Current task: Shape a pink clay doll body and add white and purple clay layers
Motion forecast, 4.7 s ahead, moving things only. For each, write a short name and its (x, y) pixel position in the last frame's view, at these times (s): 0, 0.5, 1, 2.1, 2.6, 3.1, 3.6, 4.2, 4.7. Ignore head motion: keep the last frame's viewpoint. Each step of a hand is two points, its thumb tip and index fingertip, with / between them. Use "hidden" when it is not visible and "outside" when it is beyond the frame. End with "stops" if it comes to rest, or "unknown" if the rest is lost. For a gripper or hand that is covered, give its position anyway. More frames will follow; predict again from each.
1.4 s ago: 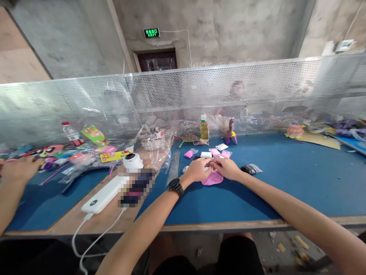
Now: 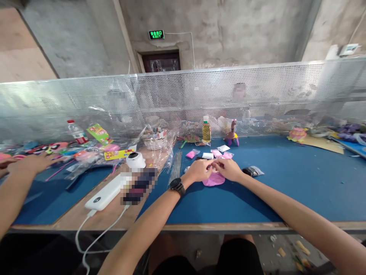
small clear bag of purple clay: (212, 167) (212, 166) (212, 166) (212, 165) (212, 157) (212, 158) (211, 159) (212, 162) (211, 158)
left hand: (211, 168)/(218, 160) (212, 166)/(216, 161) (211, 166)/(211, 170) (211, 165)/(210, 170) (207, 154)/(207, 158) (211, 157)/(210, 160) (210, 156)/(213, 156) (214, 160)/(214, 160) (208, 151)/(206, 153)
right hand: (214, 164)/(213, 166) (215, 166)/(216, 168) (215, 169)/(217, 170) (217, 164)/(212, 165) (220, 158)/(212, 158) unknown

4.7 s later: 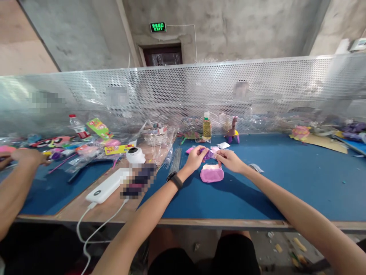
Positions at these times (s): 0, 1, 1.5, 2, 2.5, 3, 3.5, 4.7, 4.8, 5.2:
small clear bag of purple clay: (210, 154) (209, 153) (209, 155) (210, 156) (210, 156) (209, 156) (195, 151) (206, 157) stops
small lump of purple clay: hidden (224, 154) (224, 156) (224, 158) (223, 157) (219, 160) (233, 144) hidden hidden hidden
left hand: (207, 148)/(206, 150) (207, 151)/(206, 149) (209, 153)/(208, 152) (213, 157)/(211, 155) (212, 152)/(210, 152) (211, 150)/(212, 154) (195, 142)/(196, 146) (204, 148)/(206, 152) stops
right hand: (214, 155)/(217, 162) (216, 153)/(216, 155) (216, 154)/(213, 153) (213, 160)/(214, 162) (214, 156)/(213, 160) (209, 162)/(210, 165) (228, 140)/(230, 148) (219, 154)/(219, 160) unknown

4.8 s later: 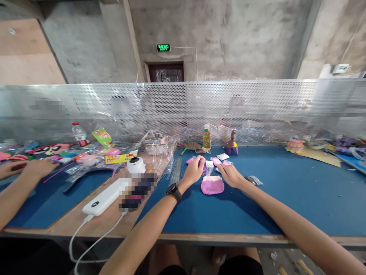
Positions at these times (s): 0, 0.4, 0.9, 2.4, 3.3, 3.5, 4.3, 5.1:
small lump of purple clay: hidden hidden (226, 167) (222, 173) (222, 171) hidden hidden hidden
left hand: (205, 159)/(206, 163) (204, 158)/(206, 162) (205, 158)/(206, 162) (207, 160)/(208, 162) (210, 162)/(211, 164) (210, 162)/(210, 164) (208, 161)/(209, 162) (213, 170)/(212, 163)

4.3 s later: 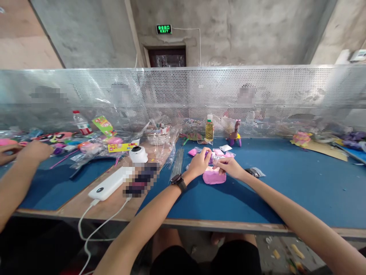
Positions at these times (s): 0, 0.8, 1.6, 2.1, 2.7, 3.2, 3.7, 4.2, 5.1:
small clear bag of purple clay: (211, 158) (212, 157) (216, 161) (215, 155) (210, 155) (223, 160) (224, 162) stops
left hand: (211, 152)/(212, 153) (215, 161)/(214, 154) (216, 157)/(215, 162) (211, 152)/(210, 158) (209, 156)/(208, 157) (219, 166)/(219, 164) stops
right hand: (214, 162)/(214, 169) (216, 160)/(216, 164) (216, 161)/(219, 167) (221, 153)/(223, 160) (227, 147)/(228, 160) (229, 147)/(230, 157) (227, 148)/(229, 162) (225, 150)/(228, 159) (226, 150)/(228, 158)

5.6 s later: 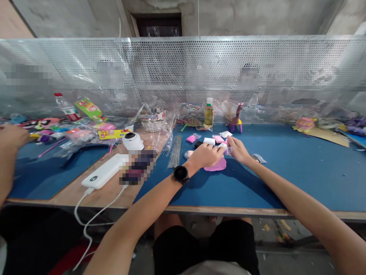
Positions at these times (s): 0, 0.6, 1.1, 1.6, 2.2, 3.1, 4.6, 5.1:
small clear bag of purple clay: (226, 150) (226, 150) (224, 149) hidden hidden (214, 148) (223, 147) (221, 146)
left hand: (221, 155)/(219, 151) (220, 154)/(219, 152) (218, 152)/(216, 150) (210, 148)/(209, 145) (206, 145)/(204, 143) (212, 148)/(212, 147) (215, 150)/(215, 149) (214, 149)/(217, 147)
right hand: (228, 136)/(229, 146) (227, 136)/(232, 148) (229, 136)/(226, 138) (215, 142)/(222, 158) unknown

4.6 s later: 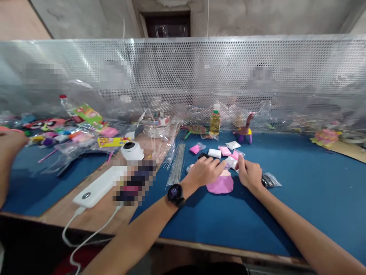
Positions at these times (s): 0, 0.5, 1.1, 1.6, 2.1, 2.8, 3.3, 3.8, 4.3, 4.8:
small clear bag of purple clay: (230, 163) (228, 162) (226, 162) (225, 161) (217, 159) (217, 162) (215, 168) (215, 172) (216, 173) (219, 177)
left hand: (221, 168)/(222, 165) (221, 166)/(224, 163) (217, 163)/(219, 161) (216, 163)/(218, 161) (217, 161)/(217, 158) (219, 168)/(217, 160) (219, 159)/(220, 164) (219, 160)/(219, 166) (220, 160)/(219, 167) (223, 164)/(223, 168)
right hand: (238, 157)/(236, 171) (234, 157)/(233, 167) (229, 160)/(226, 159) (228, 162)/(226, 163) (228, 160)/(226, 163) (229, 160)/(227, 162) (224, 164)/(223, 168) (223, 166)/(223, 169) stops

